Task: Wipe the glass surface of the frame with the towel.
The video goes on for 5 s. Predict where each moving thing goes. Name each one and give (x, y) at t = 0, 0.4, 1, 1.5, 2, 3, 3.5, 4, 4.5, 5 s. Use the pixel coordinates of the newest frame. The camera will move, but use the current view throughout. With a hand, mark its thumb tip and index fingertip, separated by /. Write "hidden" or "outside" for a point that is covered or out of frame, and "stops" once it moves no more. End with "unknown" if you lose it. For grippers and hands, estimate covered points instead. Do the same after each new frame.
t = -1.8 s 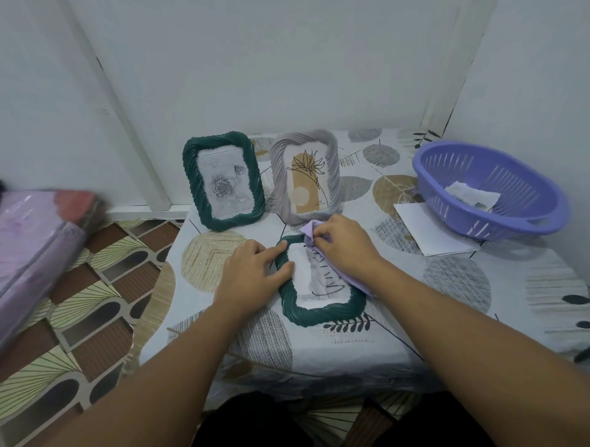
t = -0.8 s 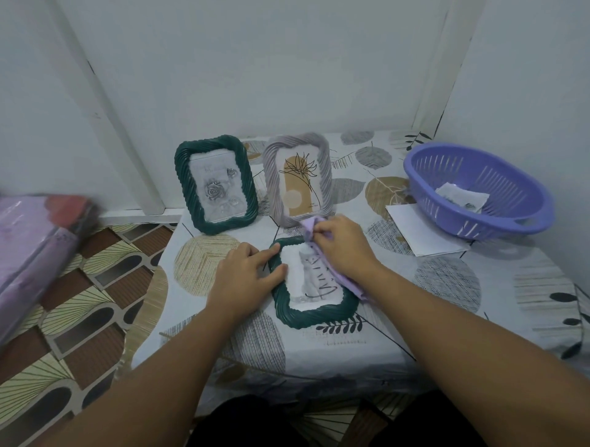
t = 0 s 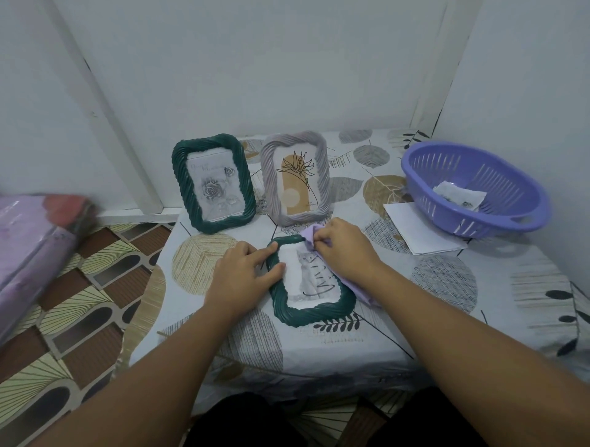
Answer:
lilac towel: (336, 271) (335, 271) (325, 263) (332, 268) (326, 264) (324, 265) (358, 284) (349, 294) (357, 298) (367, 296)
right hand: (314, 239)/(314, 250) (313, 240)/(316, 252) (314, 248)/(315, 258) (322, 243)/(322, 255) (314, 254)/(317, 263) (311, 255)/(313, 261) (330, 251)/(331, 257) (314, 264)/(319, 270) (318, 278)/(324, 280) (332, 264)/(343, 274)

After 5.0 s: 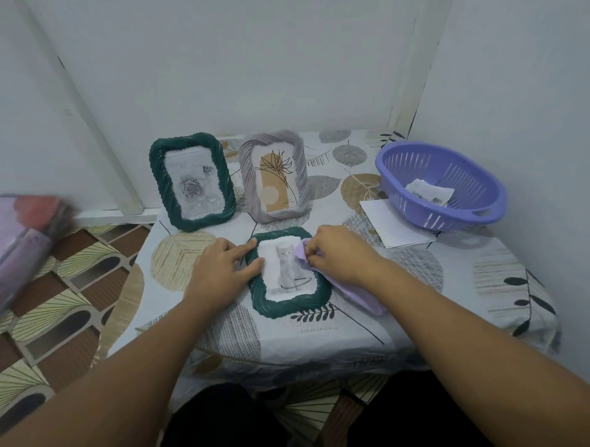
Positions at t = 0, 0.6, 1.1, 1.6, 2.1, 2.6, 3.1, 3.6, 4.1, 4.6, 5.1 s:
lilac towel: (342, 288) (336, 295) (337, 298) (338, 292) (348, 297) (346, 295) (349, 297) (344, 298) (337, 299) (341, 300) (342, 300)
right hand: (309, 258)/(320, 267) (297, 266)/(303, 269) (294, 279)/(297, 280) (297, 265)/(305, 269) (306, 268)/(319, 274) (304, 262)/(313, 270) (304, 274)/(309, 276) (293, 280)/(297, 280) (281, 285)/(284, 284) (292, 285)/(296, 287) (286, 284)/(288, 282)

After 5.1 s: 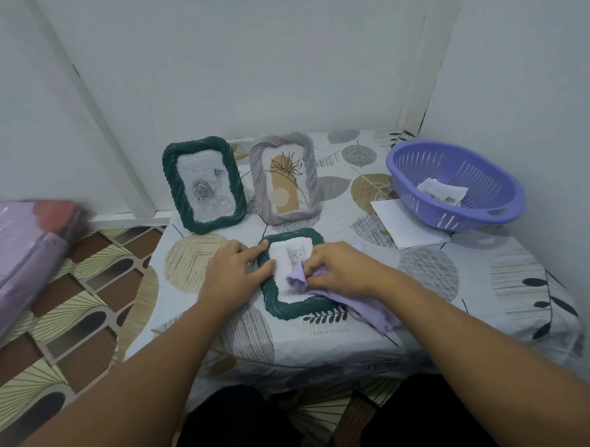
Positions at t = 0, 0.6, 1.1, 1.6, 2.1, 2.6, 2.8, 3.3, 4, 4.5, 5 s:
green picture frame with kitten photo: (298, 273) (296, 274) (299, 274) (299, 274) (300, 274) (298, 270) (289, 261) (282, 251) (358, 176) stops
lilac towel: (355, 302) (335, 291) (350, 291) (374, 295) (366, 293) stops
left hand: (273, 259)/(266, 240) (271, 259)/(265, 240) (272, 258)/(265, 240) (272, 258)/(266, 240) (275, 255)/(255, 260) (275, 253)/(270, 259) (268, 243)/(273, 249) (256, 228)/(270, 229) (334, 122)/(358, 143) (344, 127)/(360, 146) (346, 133)/(363, 150)
right hand: (298, 285)/(300, 283) (280, 265)/(286, 268) (306, 248)/(308, 253) (364, 243)/(363, 241) (308, 238)/(320, 227) (318, 238)/(326, 248) (318, 228)/(317, 248) (327, 200)/(283, 232) (411, 133)/(369, 154) (400, 138)/(379, 153) (383, 156)/(394, 126)

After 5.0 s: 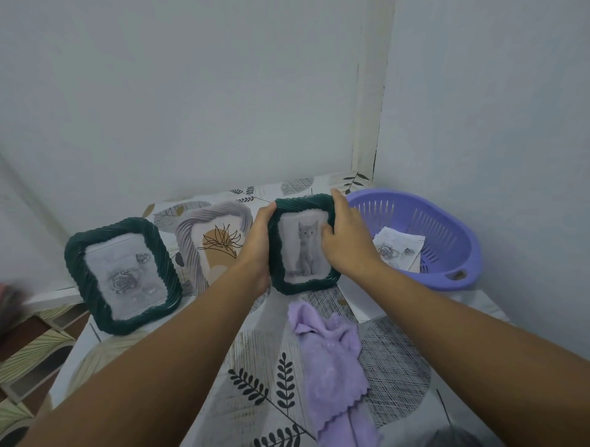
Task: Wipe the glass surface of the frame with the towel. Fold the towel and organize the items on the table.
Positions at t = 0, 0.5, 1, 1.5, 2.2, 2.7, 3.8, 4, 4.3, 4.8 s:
lilac towel: (332, 369) (332, 369) (332, 369) (332, 369) (332, 369) (332, 369) (244, 339) (244, 328) (234, 340) (209, 342)
left hand: (280, 202)/(303, 215) (277, 200)/(306, 216) (272, 195)/(293, 221) (275, 197)/(290, 226) (273, 220)/(275, 207) (274, 262)/(273, 268) (166, 328)/(158, 332) (218, 371)/(202, 354) (179, 345)/(182, 360) (128, 335)/(124, 331)
right hand: (326, 220)/(334, 187) (328, 220)/(335, 184) (331, 228)/(338, 191) (317, 220)/(321, 179) (325, 220)/(320, 183) (288, 282)/(296, 271) (223, 335)/(235, 351) (233, 305)/(236, 325) (211, 333)/(225, 308) (233, 278)/(228, 275)

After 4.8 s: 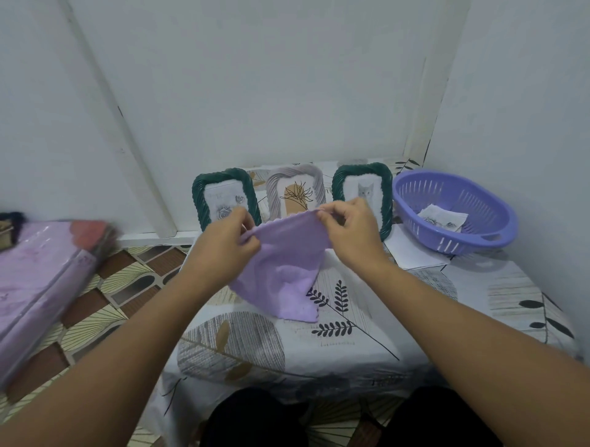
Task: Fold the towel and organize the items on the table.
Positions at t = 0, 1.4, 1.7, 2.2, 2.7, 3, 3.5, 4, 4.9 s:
lilac towel: (284, 265) (298, 303) (294, 297) (291, 296) (290, 297) (292, 291) (294, 283) (282, 285) (283, 284)
left hand: (252, 235)/(251, 231) (241, 306)/(237, 317) (235, 284)/(225, 295) (237, 287)/(237, 280) (237, 291)/(230, 291) (238, 277)/(230, 278) (291, 272)/(286, 268) (339, 288)/(332, 291) (333, 300)/(314, 311)
right hand: (321, 210)/(316, 208) (350, 264)/(350, 271) (335, 254)/(334, 259) (328, 259)/(331, 252) (326, 259)/(330, 260) (331, 252)/(337, 253) (330, 253)/(337, 251) (333, 260)/(339, 254) (342, 272)/(344, 266)

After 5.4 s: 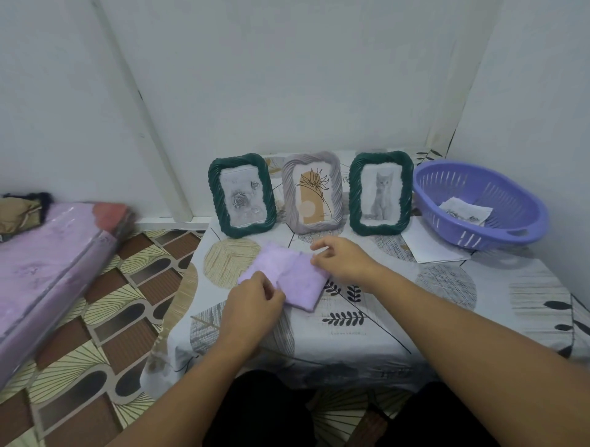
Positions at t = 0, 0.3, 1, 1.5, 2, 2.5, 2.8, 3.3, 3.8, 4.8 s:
lilac towel: (287, 275) (288, 276) (299, 273) (298, 272) (302, 272) (300, 265) (301, 265) (299, 267) (269, 260) (240, 286)
left hand: (276, 286)/(270, 294) (280, 279)/(274, 288) (310, 301)/(303, 290) (294, 306)/(286, 308) (275, 264)/(278, 265) (282, 260)/(269, 256) (285, 263)/(267, 255) (283, 267)/(276, 261) (252, 262)/(245, 265) (271, 252)/(265, 257)
right hand: (314, 260)/(310, 250) (315, 271)/(311, 258) (322, 286)/(328, 271) (317, 293)/(317, 275) (321, 272)/(337, 277) (317, 252)/(326, 254) (319, 254)/(331, 255) (312, 265)/(327, 267) (292, 250)/(292, 236) (325, 221)/(328, 221)

